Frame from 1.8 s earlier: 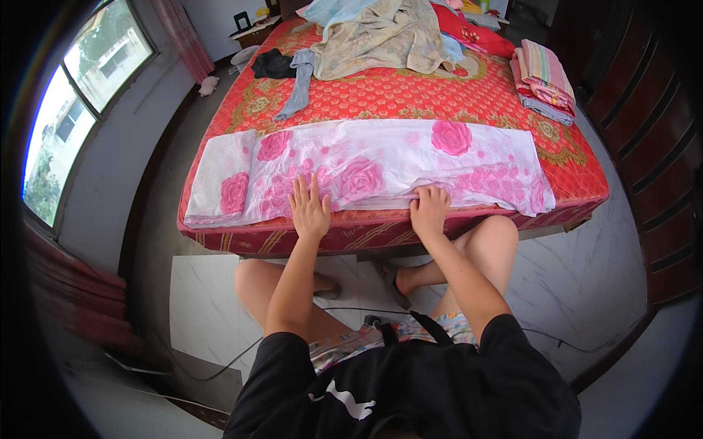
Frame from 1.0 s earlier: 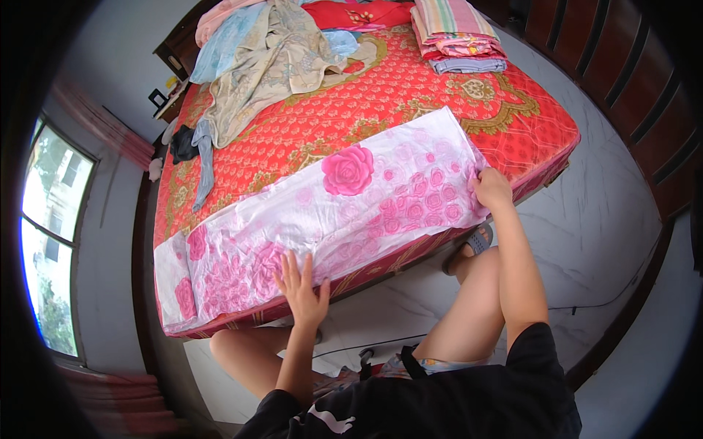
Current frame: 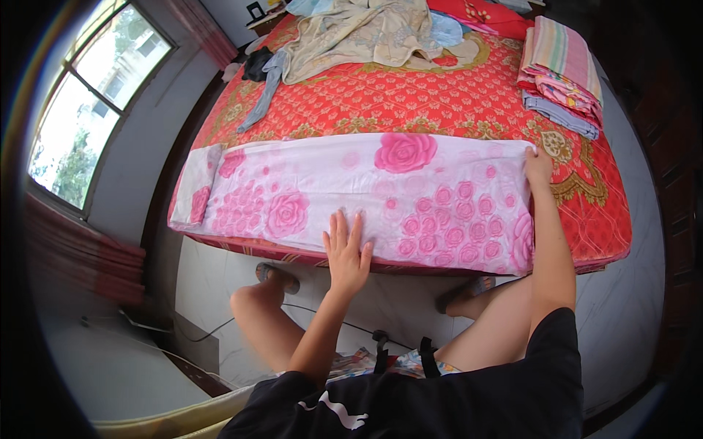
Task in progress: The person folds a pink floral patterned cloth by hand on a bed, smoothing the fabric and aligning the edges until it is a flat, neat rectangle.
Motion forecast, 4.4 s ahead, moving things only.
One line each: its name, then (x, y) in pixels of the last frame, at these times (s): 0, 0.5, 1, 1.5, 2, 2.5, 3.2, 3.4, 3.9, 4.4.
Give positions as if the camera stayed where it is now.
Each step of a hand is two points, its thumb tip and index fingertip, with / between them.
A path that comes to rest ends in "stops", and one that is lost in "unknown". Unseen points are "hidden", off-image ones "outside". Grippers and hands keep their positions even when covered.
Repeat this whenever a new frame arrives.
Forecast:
pink floral cloth: (351, 198) (360, 201) (379, 195) (384, 198) (398, 193) (406, 192) (407, 192) (411, 191) (419, 192) (419, 197)
left hand: (369, 246)/(357, 220) (416, 258)/(416, 248) (472, 268)/(474, 251) (500, 213)/(480, 179) (498, 172)/(492, 177) (483, 165)/(489, 169) (475, 159)/(479, 160) (504, 176)/(504, 168) (513, 171)/(506, 166) (481, 153)/(486, 157)
right hand: (523, 148)/(526, 155) (518, 174)/(523, 174) (524, 193)/(529, 196) (526, 189)/(525, 186) (509, 194)/(515, 192) (502, 182)/(506, 173) (511, 178)/(518, 181) (522, 175)/(528, 179) (522, 167)/(512, 166) (518, 177)/(518, 173)

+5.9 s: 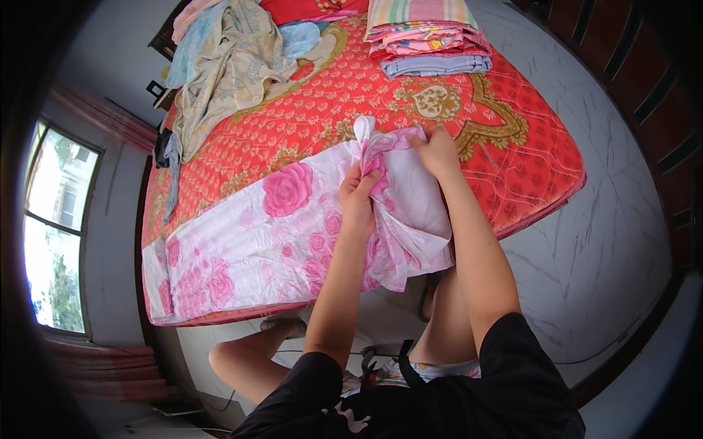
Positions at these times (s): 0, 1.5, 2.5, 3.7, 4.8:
pink floral cloth: (297, 234) (304, 228) (302, 227) (258, 243) (257, 250)
left hand: (375, 172)/(375, 157) (396, 169)/(388, 155) (382, 181)/(368, 159) (353, 305)/(337, 272) (344, 305)/(319, 275)
right hand: (418, 137)/(424, 135) (417, 149)/(410, 145) (390, 158)/(386, 148) (432, 192)/(438, 183) (414, 192)/(420, 193)

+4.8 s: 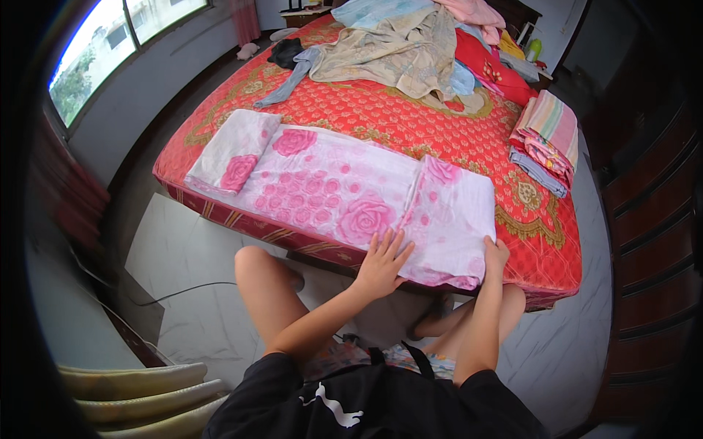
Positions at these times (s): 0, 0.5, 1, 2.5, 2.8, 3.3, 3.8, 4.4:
pink floral cloth: (346, 195) (347, 193) (325, 196) (350, 198) (354, 194) (355, 197) (418, 219) (416, 213)
left hand: (403, 280)/(410, 245) (405, 274)/(406, 261) (373, 262)/(384, 257) (349, 249)/(352, 245) (349, 224)/(348, 227) (299, 242)/(298, 243) (354, 223)/(342, 202) (339, 219)/(340, 205)
right hand: (481, 236)/(481, 240) (436, 183)/(437, 170) (396, 240)/(406, 224) (392, 246)/(401, 226) (400, 237)/(414, 219) (402, 219)/(408, 214) (428, 251)/(445, 227) (465, 222)/(467, 198)

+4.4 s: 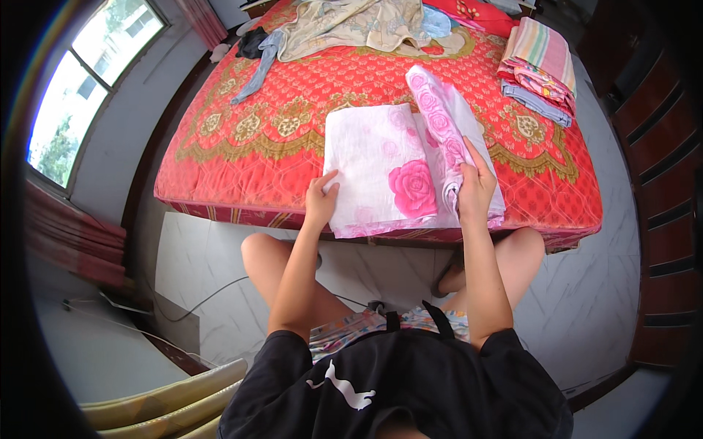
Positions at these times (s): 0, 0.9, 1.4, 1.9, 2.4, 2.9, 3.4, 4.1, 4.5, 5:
pink floral cloth: (412, 167) (410, 163) (383, 170) (371, 166) (359, 174) (322, 173) (344, 172) (355, 173) (344, 180) (345, 180)
left hand: (337, 188)/(335, 174) (405, 163)/(401, 167) (286, 147)/(294, 140) (240, 156)/(251, 159) (260, 199)/(253, 200) (226, 208)/(229, 210) (247, 197)/(246, 201) (253, 196)/(249, 203) (243, 198)/(251, 197) (247, 212)/(246, 204)
right hand: (464, 168)/(463, 142) (466, 172)/(466, 149) (389, 198)/(395, 178) (400, 184)/(397, 175) (327, 170)/(339, 161) (241, 143)/(242, 133) (280, 163)/(286, 137) (308, 219)/(317, 194) (287, 226)/(278, 203) (280, 229)/(280, 208)

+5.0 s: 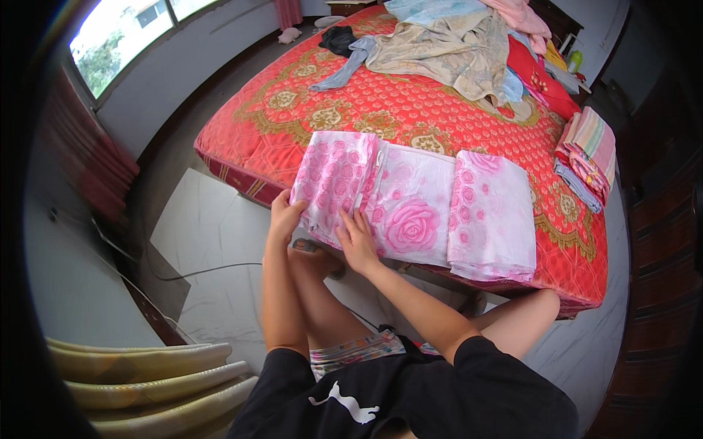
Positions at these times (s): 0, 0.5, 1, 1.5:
pink floral cloth: (415, 205) (462, 211) (460, 210) (419, 189)
left hand: (307, 202)/(306, 194) (444, 237)/(447, 221) (449, 236)/(447, 214) (427, 294)/(437, 282)
right hand: (337, 231)/(342, 209) (437, 259)/(434, 256) (523, 231)/(525, 231) (382, 226)/(385, 211)

